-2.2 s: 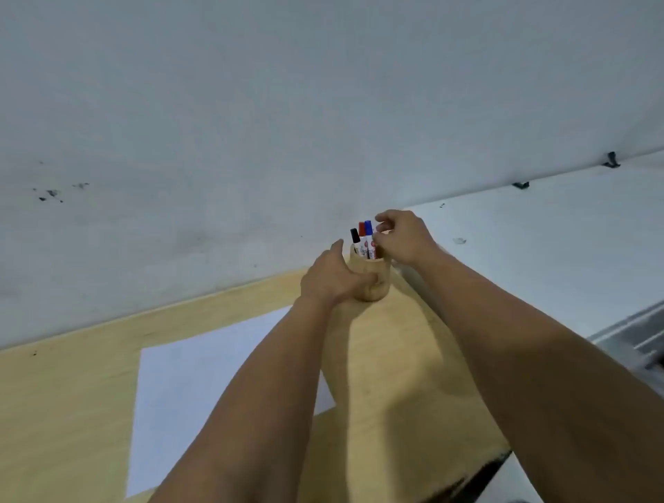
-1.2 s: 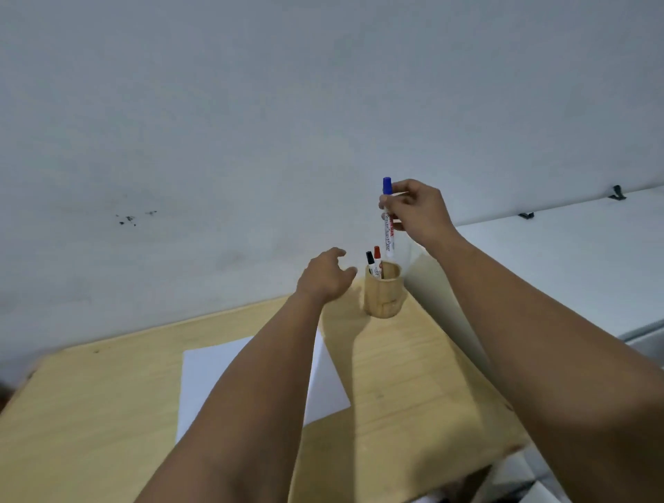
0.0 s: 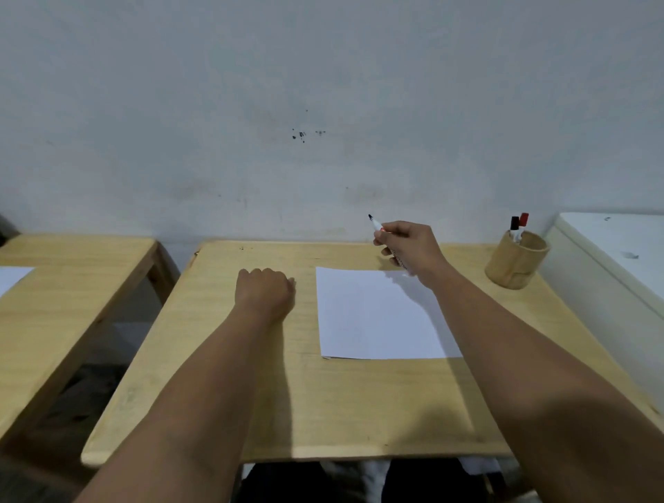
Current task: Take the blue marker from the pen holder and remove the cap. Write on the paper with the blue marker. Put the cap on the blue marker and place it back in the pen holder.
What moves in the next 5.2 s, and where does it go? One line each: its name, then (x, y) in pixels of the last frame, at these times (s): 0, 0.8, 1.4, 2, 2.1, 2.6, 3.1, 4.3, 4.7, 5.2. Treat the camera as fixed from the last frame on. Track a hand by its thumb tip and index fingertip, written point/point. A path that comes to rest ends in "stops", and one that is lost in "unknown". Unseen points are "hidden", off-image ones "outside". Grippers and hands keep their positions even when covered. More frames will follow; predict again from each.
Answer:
blue marker: (386, 236) (387, 232) (345, 264) (340, 264) (339, 264) (352, 256) (372, 247) (443, 257) (561, 199) (545, 221)
blue marker cap: hidden (280, 287) (280, 287) (280, 287) (280, 287) (280, 287) (279, 285) (432, 230) (576, 173) (555, 202)
red marker cap: (524, 219) (524, 219) (524, 219) (524, 219) (524, 219) (524, 219) (524, 219) (524, 219) (524, 219) (536, 209)
left hand: (291, 279)/(275, 291) (330, 332)/(325, 301) (329, 330)/(319, 294) (330, 330)/(308, 293) (329, 330)/(308, 293) (329, 330)/(308, 294) (283, 284)/(283, 283) (441, 218)/(435, 223) (519, 248)/(494, 215) (542, 272)/(508, 234)
right hand: (380, 235)/(378, 234) (377, 233)/(371, 223) (329, 260)/(326, 271) (325, 261)/(324, 275) (324, 262)/(321, 275) (327, 240)/(332, 252) (374, 238)/(368, 242) (439, 263)/(434, 251) (559, 209)/(558, 200) (527, 219)/(538, 221)

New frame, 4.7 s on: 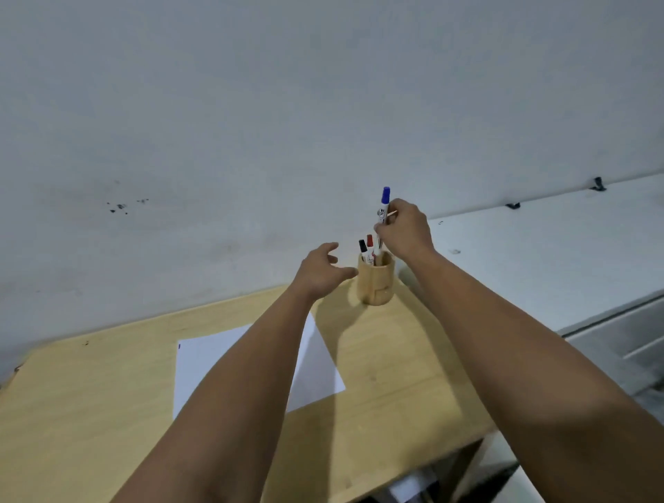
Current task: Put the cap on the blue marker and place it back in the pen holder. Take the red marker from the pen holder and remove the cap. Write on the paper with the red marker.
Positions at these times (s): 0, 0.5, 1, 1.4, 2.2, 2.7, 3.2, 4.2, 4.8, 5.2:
blue marker: (382, 219) (379, 239) (377, 257) stops
blue marker cap: (386, 195) (381, 221) (376, 245) stops
red marker: (371, 253) (373, 247) (374, 240) (366, 177) (192, 286) (232, 262) (204, 309) (200, 332) (211, 303) (208, 290)
red marker cap: (369, 241) (373, 230) (377, 218) (348, 163) hidden hidden (122, 376) stops
left hand: (358, 270)/(337, 243) (391, 284)/(362, 256) (388, 288)/(361, 256) (336, 225)/(326, 227) (90, 299)/(106, 333) (136, 367)/(116, 366) (184, 407)/(179, 371) (183, 406)/(175, 368) (186, 407)/(175, 369) (129, 372)/(129, 365)
right hand: (382, 228)/(380, 220) (370, 240)/(378, 240) (374, 232)/(381, 233) (354, 173)/(351, 168) (193, 293)/(195, 290) (224, 275)/(219, 259) (177, 302)/(183, 322) (186, 334)/(187, 348) (191, 286)/(193, 300) (226, 298)/(230, 294)

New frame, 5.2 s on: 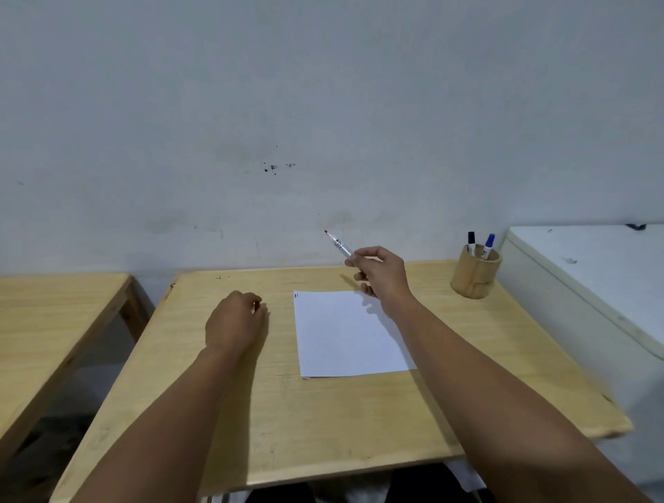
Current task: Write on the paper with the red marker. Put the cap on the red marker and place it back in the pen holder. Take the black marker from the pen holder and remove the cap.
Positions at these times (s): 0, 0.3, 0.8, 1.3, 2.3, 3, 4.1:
red marker: (343, 249) (336, 269) (369, 252) (480, 213) hidden (475, 253) (475, 253)
red marker cap: (255, 305) (286, 270) (349, 244) (485, 187) hidden (473, 244) (473, 244)
black marker: (471, 249) (471, 249) (471, 249) (473, 247) (477, 243) (407, 237) (356, 246)
black marker cap: (471, 238) (471, 238) (471, 238) (474, 233) (482, 224) (388, 217) hidden
left hand: (262, 305)/(258, 300) (284, 266)/(286, 272) (349, 238)/(348, 246) (457, 210)/(441, 207) (499, 278)/(471, 251) (378, 199)/(377, 239) (276, 292)/(255, 290)
right hand: (351, 260)/(355, 257) (351, 277)/(350, 274) (377, 260)/(378, 257) (478, 222)/(475, 213) (478, 235)/(486, 239) (396, 230)/(392, 233) (343, 229)/(334, 246)

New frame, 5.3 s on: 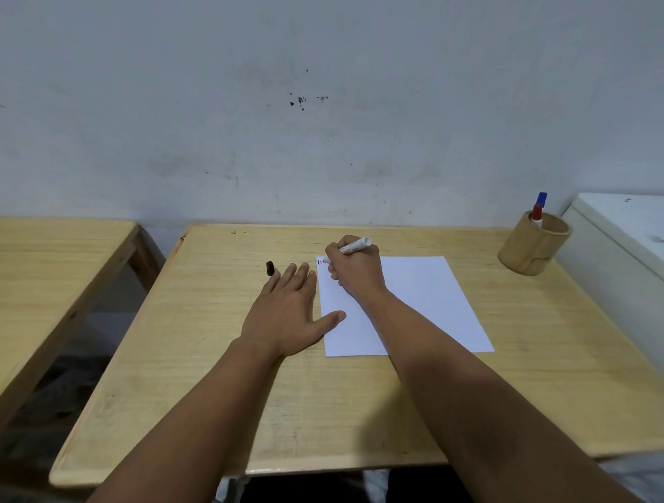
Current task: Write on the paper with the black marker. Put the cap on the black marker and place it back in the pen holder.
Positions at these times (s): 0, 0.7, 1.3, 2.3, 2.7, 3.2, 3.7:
black marker: (351, 248) (383, 215) (417, 255) (499, 238) (519, 233) (594, 183) (556, 220)
black marker cap: (270, 268) (293, 262) (315, 257) (472, 217) (502, 220) (610, 148) (564, 206)
left hand: (340, 310)/(313, 267) (337, 303)/(312, 268) (305, 257)/(312, 259) (459, 216)/(471, 221) (495, 216)/(498, 222) (548, 222)/(529, 182) (560, 252)/(525, 210)
right hand: (333, 248)/(336, 262) (382, 190)/(362, 206) (433, 267)/(421, 252) (518, 252)/(512, 241) (532, 246)/(527, 237) (594, 189)/(593, 177) (548, 211)/(564, 191)

